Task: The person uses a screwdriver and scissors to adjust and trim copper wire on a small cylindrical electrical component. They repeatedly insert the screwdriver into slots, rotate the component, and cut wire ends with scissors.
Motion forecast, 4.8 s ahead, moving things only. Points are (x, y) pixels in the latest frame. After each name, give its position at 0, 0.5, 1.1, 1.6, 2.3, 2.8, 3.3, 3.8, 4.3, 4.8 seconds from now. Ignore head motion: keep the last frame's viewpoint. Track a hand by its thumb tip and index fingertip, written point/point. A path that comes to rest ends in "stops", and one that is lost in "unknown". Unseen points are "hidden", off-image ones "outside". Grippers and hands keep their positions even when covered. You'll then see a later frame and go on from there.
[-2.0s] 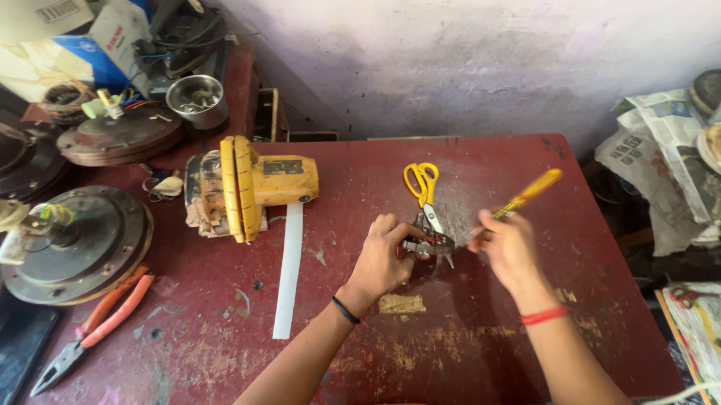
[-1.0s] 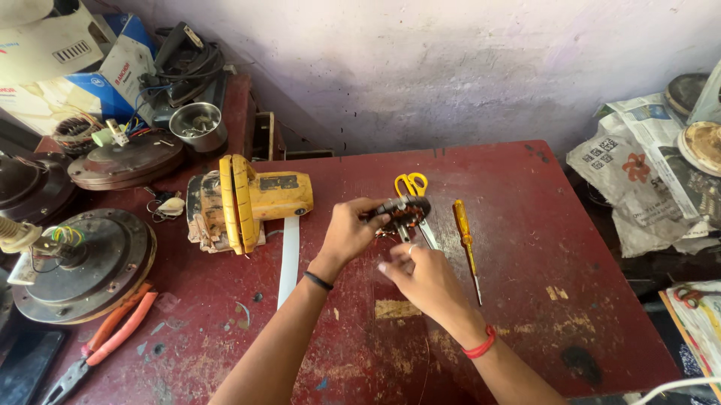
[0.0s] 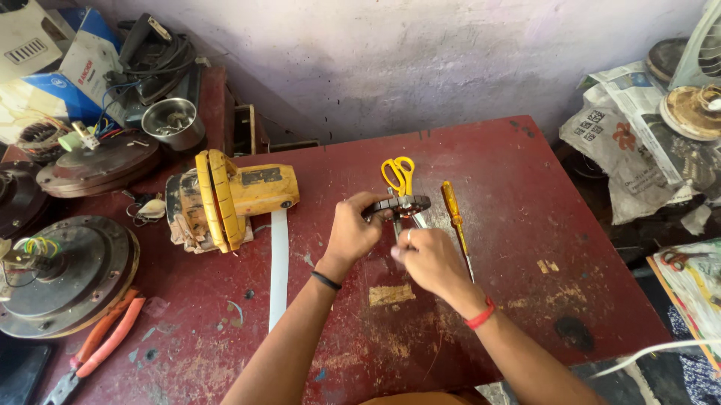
round motor stator with copper windings and shaft: (398, 208) (384, 198) (385, 209) (383, 202) (384, 202) (383, 208) (384, 215) (385, 216) (385, 205) (385, 203)
left hand: (386, 212)/(389, 199) (376, 194)/(376, 184) (379, 214)/(385, 200) (372, 201)/(374, 185) (374, 208)/(373, 193) (377, 215)/(377, 200) (388, 223)/(384, 206) (385, 230)/(386, 206) (385, 213)/(378, 191) (378, 215)/(380, 191)
right hand: (399, 252)/(403, 263) (388, 306)/(399, 314) (374, 240)/(383, 236) (386, 245)/(385, 254) (379, 229)/(378, 226) (407, 221)/(406, 223) (402, 194)/(404, 197) (389, 194)/(393, 193) (390, 212)/(391, 209) (389, 213)/(389, 210)

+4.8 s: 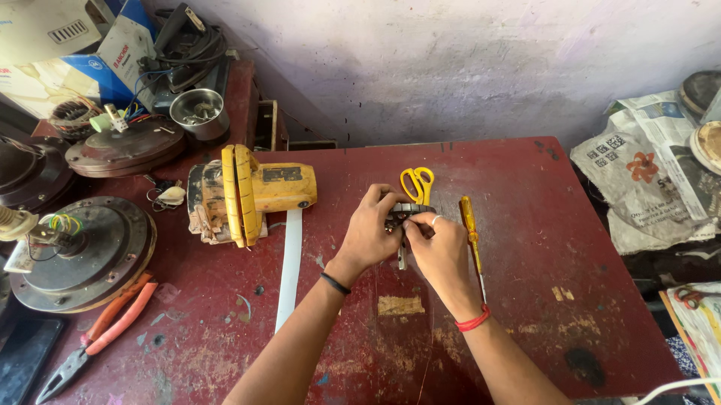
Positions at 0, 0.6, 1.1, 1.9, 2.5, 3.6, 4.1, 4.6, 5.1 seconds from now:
round motor stator with copper windings and shaft: (406, 213) (407, 212) (410, 207) (409, 202) (405, 205) (397, 225) (390, 241) stops
left hand: (397, 224)/(402, 199) (389, 216)/(399, 195) (399, 212)/(402, 189) (398, 211)/(401, 198) (404, 209)/(401, 197) (392, 230)/(397, 214) (374, 252)/(354, 240) (384, 262)/(384, 267) (372, 280)/(377, 277)
right hand: (408, 223)/(409, 220) (401, 270)/(396, 271) (408, 239)/(406, 228) (411, 212)/(415, 206) (428, 213)/(425, 202) (405, 234)/(406, 220) (400, 258)/(404, 239) (393, 255)/(397, 238) (393, 256)/(396, 237)

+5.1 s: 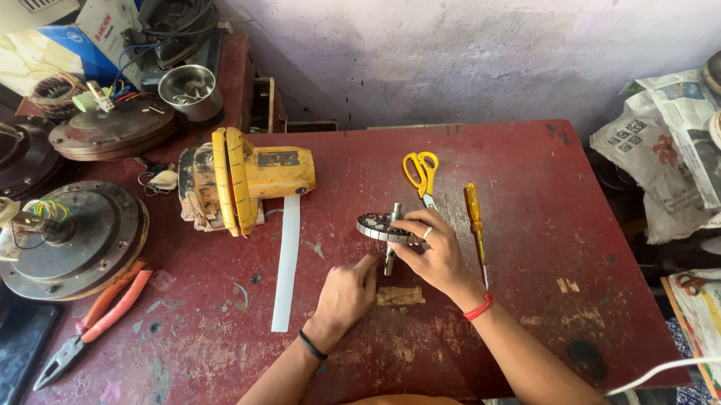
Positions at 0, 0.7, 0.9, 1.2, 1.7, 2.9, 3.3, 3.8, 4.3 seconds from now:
left hand: (369, 268)/(375, 265) (390, 306)/(372, 308) (390, 256)/(378, 262) (386, 262)/(385, 268) (375, 284)/(378, 289) (387, 246)/(378, 241) (384, 247)/(377, 246) (387, 247)/(385, 247) (383, 252)/(379, 257)

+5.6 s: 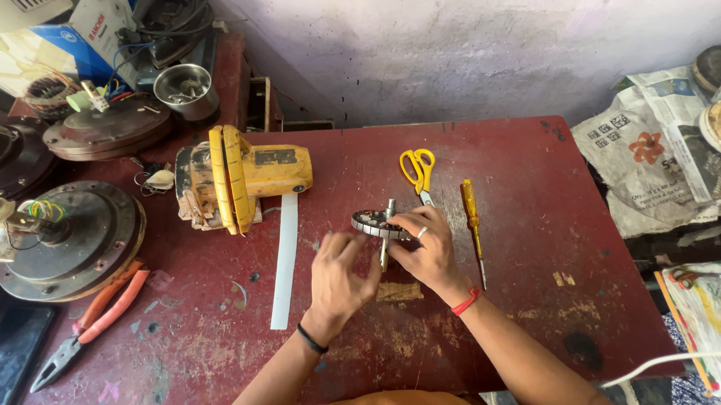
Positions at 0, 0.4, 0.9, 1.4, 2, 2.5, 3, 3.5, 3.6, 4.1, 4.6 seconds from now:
left hand: (371, 252)/(364, 240) (380, 238)/(388, 219) (379, 244)/(389, 222) (387, 248)/(380, 213) (382, 254)/(375, 252) (378, 275)/(377, 272) (399, 274)/(378, 268) (384, 285)/(389, 279) (382, 292)/(384, 294) (383, 253)/(386, 258) (378, 240)/(380, 244)
right hand: (387, 241)/(392, 221) (396, 242)/(397, 223) (398, 242)/(400, 223) (400, 239)/(401, 219) (396, 239)/(397, 220) (396, 241)/(397, 222) (398, 244)/(397, 220) (397, 248)/(396, 228) (397, 251)/(394, 236) (402, 254)/(400, 243) (408, 241)/(411, 229)

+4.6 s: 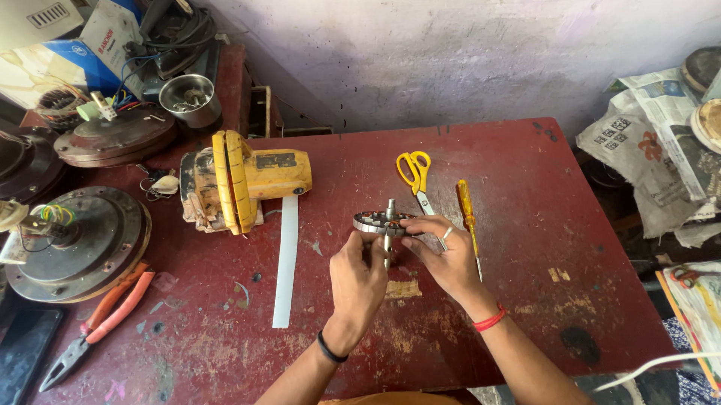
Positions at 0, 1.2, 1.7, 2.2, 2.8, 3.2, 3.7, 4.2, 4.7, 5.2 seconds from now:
left hand: (376, 241)/(378, 245) (382, 238)/(374, 243) (383, 243)/(388, 248) (391, 241)/(395, 248) (393, 243)/(398, 249) (390, 240)/(397, 249) (389, 243)/(398, 254) (389, 238)/(394, 250) stops

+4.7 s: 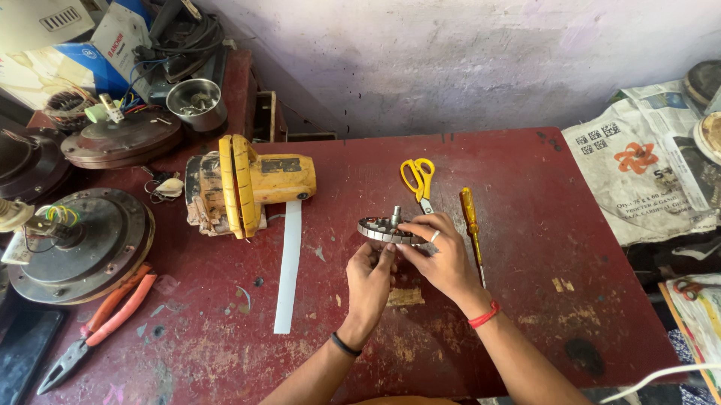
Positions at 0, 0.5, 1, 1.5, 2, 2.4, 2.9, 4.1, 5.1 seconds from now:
left hand: (390, 246)/(393, 253) (392, 246)/(394, 253) (392, 246)/(393, 250) (383, 258)/(386, 249) (376, 267)/(381, 265) (383, 274)/(389, 271) (388, 244)/(399, 210) (374, 249)/(375, 226) (367, 248)/(373, 224)
right hand: (400, 247)/(402, 228) (399, 246)/(400, 229) (396, 246)/(397, 228) (400, 247)/(400, 228) (400, 246)/(402, 228) (401, 245)/(403, 227) (398, 247)/(396, 230) (385, 243)/(387, 229) (389, 242)/(388, 230)

